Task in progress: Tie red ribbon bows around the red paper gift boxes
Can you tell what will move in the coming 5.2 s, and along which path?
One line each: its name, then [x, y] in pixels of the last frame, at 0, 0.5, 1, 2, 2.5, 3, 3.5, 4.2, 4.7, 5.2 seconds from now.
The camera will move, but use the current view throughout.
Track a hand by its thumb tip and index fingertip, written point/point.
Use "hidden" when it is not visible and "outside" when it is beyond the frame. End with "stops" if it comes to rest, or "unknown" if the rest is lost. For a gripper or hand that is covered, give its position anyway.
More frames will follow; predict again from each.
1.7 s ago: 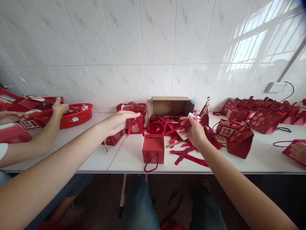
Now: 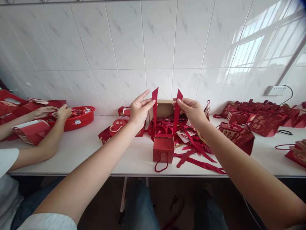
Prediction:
red gift box with red cord handle: [164, 149] [163, 148] [163, 148] [163, 148] [165, 150] [166, 149] [167, 150] [169, 151] [172, 147] [171, 154]
red satin ribbon: [176, 116] [167, 119] [165, 112] [163, 132] [163, 140] [164, 139] [164, 139] [166, 143] [168, 136] [172, 142]
left hand: [156, 101]/[150, 90] [160, 101]/[154, 96] [164, 110]/[160, 105] [134, 129]/[138, 124] [129, 142]/[133, 138] [160, 141]/[155, 139] [163, 143]/[157, 139] [156, 143]/[152, 147] [164, 136]/[166, 134] [168, 142]/[175, 142]
right hand: [176, 99]/[173, 102] [167, 104]/[167, 106] [168, 108]/[165, 113] [193, 131]/[195, 138] [207, 142]/[207, 148] [177, 135]/[178, 141] [168, 136]/[174, 142] [181, 141]/[186, 147] [177, 134]/[177, 138] [174, 145]/[177, 146]

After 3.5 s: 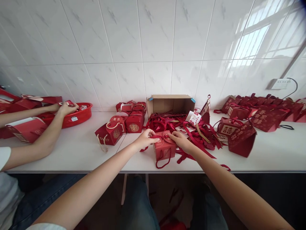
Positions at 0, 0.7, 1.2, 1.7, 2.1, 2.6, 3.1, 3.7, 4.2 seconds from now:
red gift box with red cord handle: [164, 147] [167, 148] [170, 144] [169, 151] [168, 149] [165, 148] [165, 149] [166, 152] [220, 141]
red satin ribbon: [163, 136] [165, 140] [166, 133] [170, 139] [167, 138] [165, 140] [165, 141] [168, 143] [230, 132]
left hand: [161, 140]/[155, 136] [154, 140]/[150, 144] [162, 133]/[165, 131] [166, 139]/[173, 139] [162, 134]/[163, 136] [159, 133]/[159, 138] [157, 134]/[155, 138] [151, 138]/[159, 139] [154, 142]/[162, 147]
right hand: [167, 133]/[172, 139] [180, 138]/[184, 144] [176, 131]/[176, 135] [172, 142]/[175, 143] [176, 141]/[178, 143] [179, 141]/[181, 143] [180, 148]/[184, 148] [174, 165]/[176, 137] [227, 149]/[241, 140]

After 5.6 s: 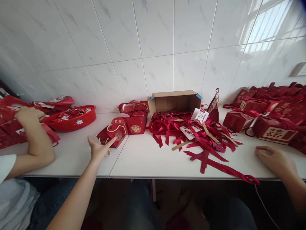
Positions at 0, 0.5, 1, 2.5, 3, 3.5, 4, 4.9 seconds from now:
red gift box with gold rope handle: [111, 135] [133, 138] [141, 145] [143, 147] [143, 148] [161, 157] [164, 159] [165, 163]
red satin ribbon: [224, 169] [224, 169] [224, 169] [226, 145] [215, 170] [202, 199] [176, 180] [170, 167]
left hand: [115, 137]/[93, 135] [131, 147]/[122, 130] [139, 153]/[131, 137] [140, 156]/[135, 139] [140, 156]/[134, 137] [160, 172]/[148, 147] [168, 175]/[154, 150] [163, 143]/[166, 143]
right hand: [255, 150]/[255, 150] [255, 151]/[255, 151] [252, 146]/[249, 144] [295, 145]/[301, 141] unknown

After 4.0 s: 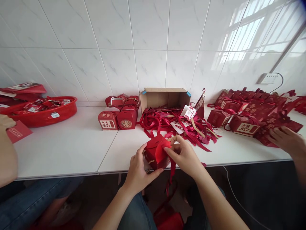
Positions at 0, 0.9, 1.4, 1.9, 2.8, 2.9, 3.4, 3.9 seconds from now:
red satin ribbon: [172, 167] [165, 156] [174, 143] [161, 155] [165, 151] [167, 155] [175, 145] [178, 136]
left hand: [160, 168]/[146, 144] [157, 136]/[160, 136] [147, 136]/[149, 137] [146, 134]/[146, 133] [124, 131]/[124, 130] [128, 134]/[128, 136] [140, 129]/[147, 128] [145, 140]/[146, 150]
right hand: [165, 148]/[172, 147] [161, 139]/[163, 140] [190, 131]/[193, 123] [156, 138]/[153, 140] [173, 159]/[171, 164] [170, 176]/[167, 176] [181, 157]/[183, 144] [188, 138]/[185, 136]

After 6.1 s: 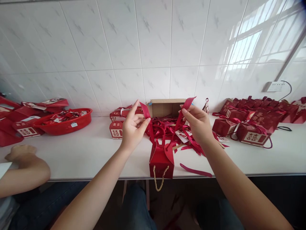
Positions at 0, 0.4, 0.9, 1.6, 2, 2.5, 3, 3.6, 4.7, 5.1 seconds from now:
red satin ribbon: [179, 121] [176, 119] [176, 116] [169, 113] [164, 116] [160, 131] [161, 128] [164, 150] stops
left hand: [151, 119]/[138, 101] [151, 110]/[145, 105] [152, 107]/[148, 105] [157, 107]/[154, 107] [166, 117]/[158, 107] [159, 126]/[158, 120] [149, 123]/[146, 116] [141, 149]/[140, 148] [163, 150]/[169, 142] [162, 148]/[166, 151]
right hand: [182, 110]/[181, 108] [178, 113]/[175, 112] [177, 110]/[173, 111] [170, 110]/[167, 111] [166, 116]/[167, 125] [169, 130]/[162, 133] [181, 127]/[178, 132] [193, 147]/[193, 142] [163, 148]/[168, 151] [166, 154]/[169, 155]

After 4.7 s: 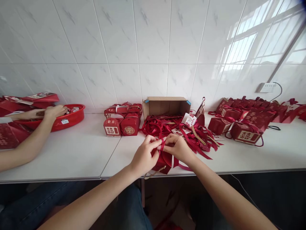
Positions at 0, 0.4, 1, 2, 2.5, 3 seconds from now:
red gift box with gold rope handle: [164, 161] [160, 163] [160, 162] [160, 163] [197, 142] [249, 133]
red satin ribbon: [163, 145] [160, 146] [159, 149] [158, 150] [201, 131] [252, 124]
left hand: [159, 149]/[165, 141] [158, 147]/[162, 149] [147, 148]/[145, 152] [141, 147]/[142, 143] [140, 152]/[140, 146] [140, 152]/[140, 146]
right hand: [159, 146]/[164, 149] [162, 152]/[165, 153] [175, 156]/[175, 156] [175, 173]/[171, 142] [203, 152]/[206, 133] [229, 146]/[241, 140]

